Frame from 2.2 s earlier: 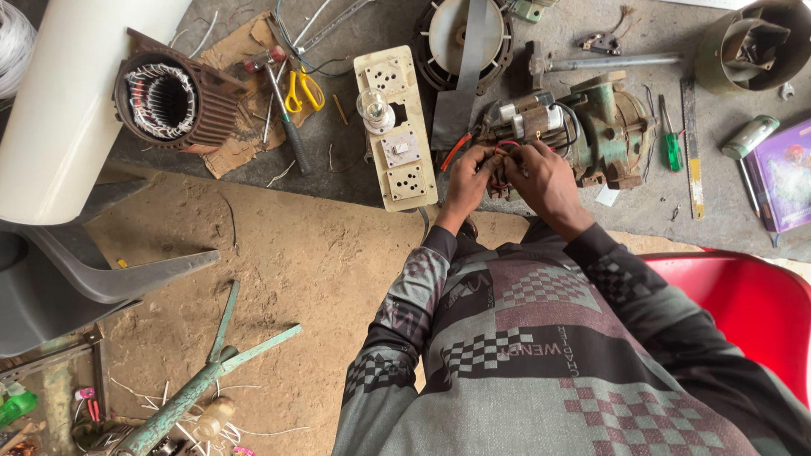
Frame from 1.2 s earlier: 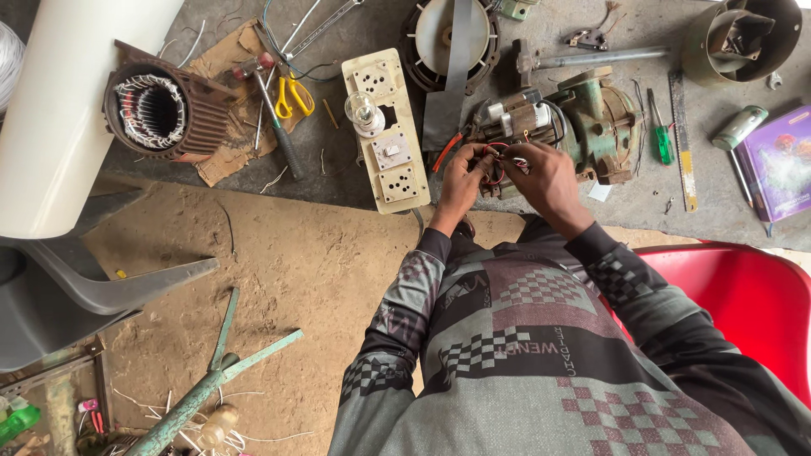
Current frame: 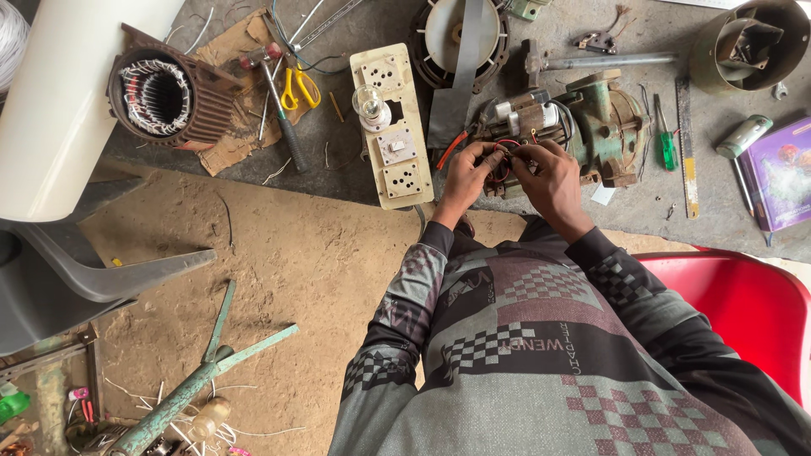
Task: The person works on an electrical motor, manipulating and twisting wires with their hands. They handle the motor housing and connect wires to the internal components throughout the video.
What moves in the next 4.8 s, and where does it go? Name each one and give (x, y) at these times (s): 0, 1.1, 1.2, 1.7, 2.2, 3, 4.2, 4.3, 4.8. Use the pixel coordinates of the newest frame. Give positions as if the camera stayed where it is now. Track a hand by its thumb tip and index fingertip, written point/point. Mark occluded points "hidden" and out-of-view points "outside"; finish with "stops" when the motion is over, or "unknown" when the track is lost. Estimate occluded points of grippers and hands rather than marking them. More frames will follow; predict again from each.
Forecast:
red, black and white motor wires: (508, 151) (510, 152) (507, 151) (509, 151) (508, 158) (511, 168) (510, 162) (512, 162) (518, 161)
left hand: (501, 153)/(504, 150) (507, 155)/(508, 151) (505, 154)/(507, 150) (506, 155)/(503, 150) (503, 162)/(501, 157) (499, 175)/(497, 171) (505, 170)/(504, 166) (505, 170)/(505, 166) (512, 171)/(504, 163)
right hand: (517, 158)/(517, 151) (522, 157)/(520, 148) (519, 157)/(517, 148) (516, 158)/(515, 151) (515, 167)/(517, 160) (509, 185)/(514, 172) (516, 178)/(521, 158) stops

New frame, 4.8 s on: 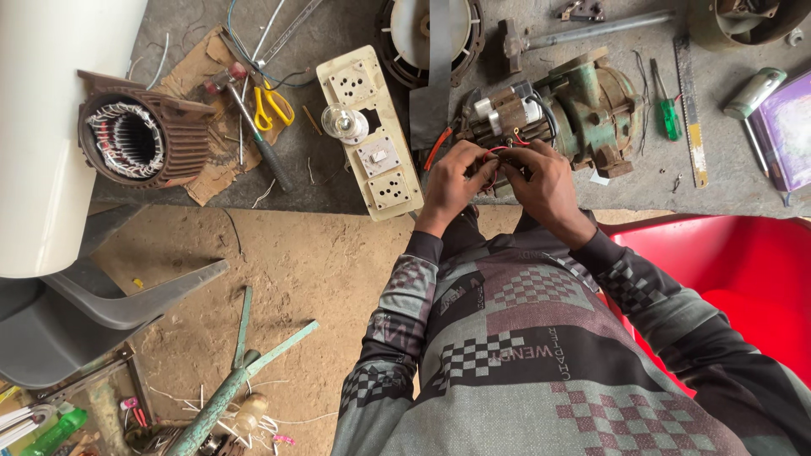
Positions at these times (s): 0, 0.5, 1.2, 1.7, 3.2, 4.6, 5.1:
right hand: (502, 168)/(503, 152) (503, 157)/(503, 153) (501, 159)/(499, 149) (500, 154)/(498, 152) (498, 148)/(502, 146) (500, 142)/(502, 150) (493, 153)/(496, 155)

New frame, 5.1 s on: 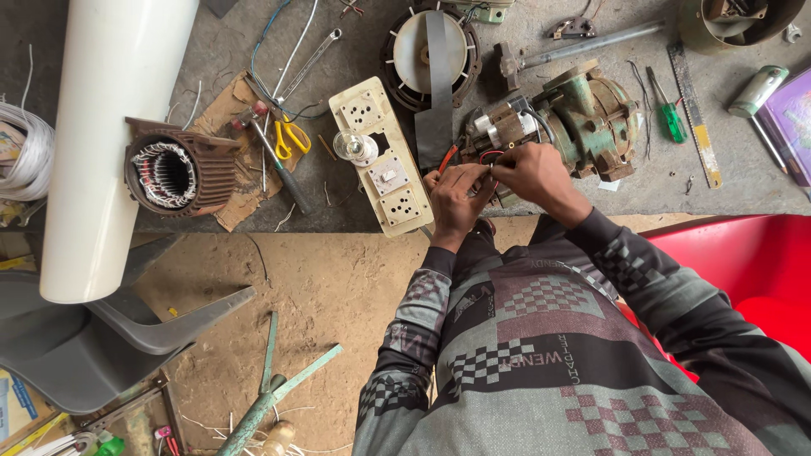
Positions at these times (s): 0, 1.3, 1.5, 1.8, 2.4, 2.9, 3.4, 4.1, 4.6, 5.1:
left hand: (494, 177)/(487, 170) (489, 168)/(480, 188) (484, 166)/(480, 191) (486, 181)/(483, 167) (486, 173)/(483, 165) (489, 174)/(480, 167) (485, 175)/(484, 163) (495, 173)/(499, 157) stops
right hand: (496, 168)/(500, 170) (496, 171)/(497, 162) (497, 175)/(498, 167) (499, 171)/(500, 163) (497, 165)/(501, 160) (518, 206)/(513, 195) (496, 178)/(493, 155) (505, 176)/(507, 159) (510, 164)/(512, 153) (504, 170)/(506, 154)

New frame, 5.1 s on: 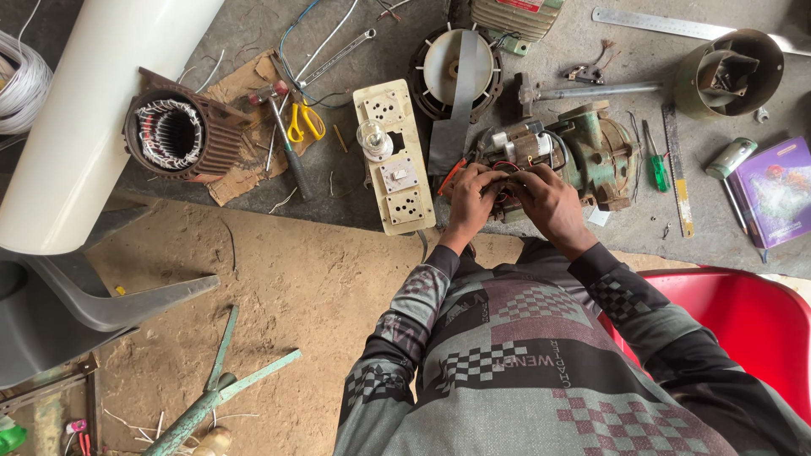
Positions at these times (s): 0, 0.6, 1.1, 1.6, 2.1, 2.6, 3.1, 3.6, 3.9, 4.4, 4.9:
left hand: (499, 183)/(504, 173) (502, 182)/(501, 176) (503, 191)/(500, 181) (484, 172)/(489, 184) (484, 177)/(491, 189) (481, 180)/(485, 184) (480, 186)/(484, 185) (483, 188)/(485, 186) (490, 192)/(491, 185) (488, 187)/(486, 183) (491, 195)/(491, 187)
right hand: (510, 189)/(514, 175) (517, 173)/(517, 169) (510, 188)/(516, 179) (500, 195)/(505, 175) (499, 190)/(502, 175) (501, 195)/(503, 182) (497, 199)/(503, 177) (493, 202)/(503, 179) (499, 193)/(520, 177) (498, 201)/(500, 182) (506, 200)/(505, 187)

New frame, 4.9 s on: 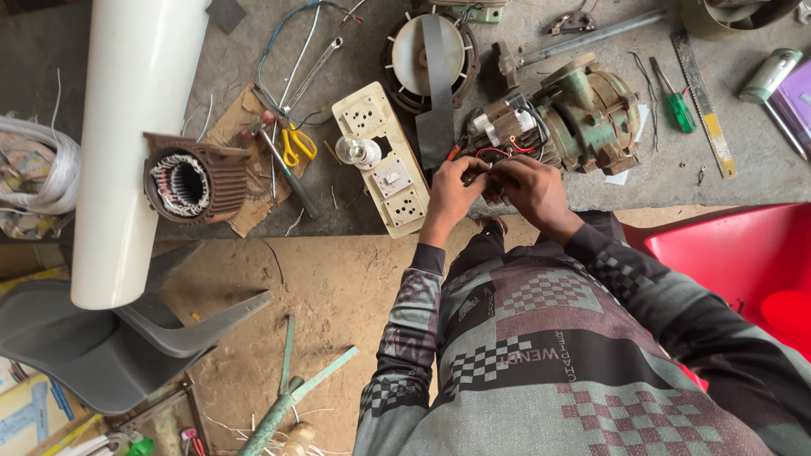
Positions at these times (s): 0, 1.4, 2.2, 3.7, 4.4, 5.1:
red, black and white motor wires: (490, 158) (498, 168) (493, 165) (499, 152) (511, 163) (503, 157)
left hand: (485, 175)/(484, 167) (491, 180)/(491, 172) (484, 179)/(485, 169) (501, 160)/(500, 153) (503, 168)/(499, 160) (501, 167)/(497, 161)
right hand: (499, 178)/(495, 165) (502, 177)/(501, 179) (497, 169)/(497, 167) (499, 174)/(509, 165) (532, 143)/(533, 139) (504, 170)/(505, 160)

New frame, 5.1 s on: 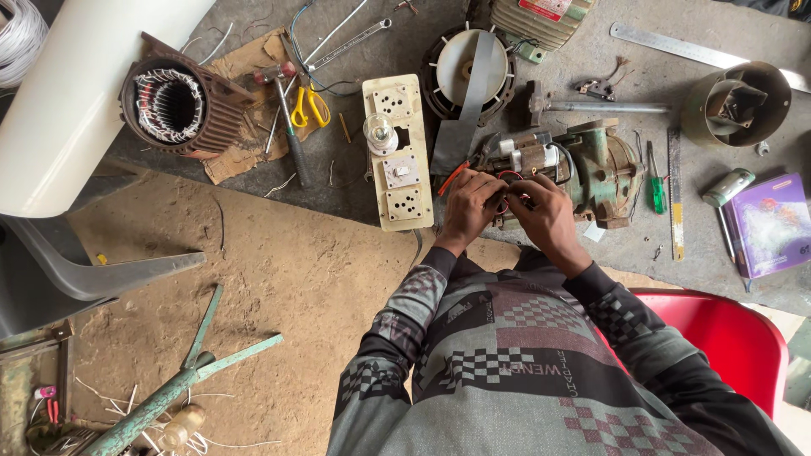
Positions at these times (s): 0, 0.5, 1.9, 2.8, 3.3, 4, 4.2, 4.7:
left hand: (504, 192)/(503, 185) (506, 191)/(503, 189) (504, 207)/(501, 203) (503, 224)/(502, 211) (499, 177)/(504, 173) (487, 198)/(486, 194) (479, 193)/(477, 192) (480, 189)/(480, 178)
right hand: (509, 196)/(511, 187) (551, 205)/(554, 198) (523, 217)/(530, 215) (513, 217)/(506, 213) (519, 213)/(516, 212) (523, 205)/(524, 203) (505, 217)/(501, 200) (529, 221)/(530, 212)

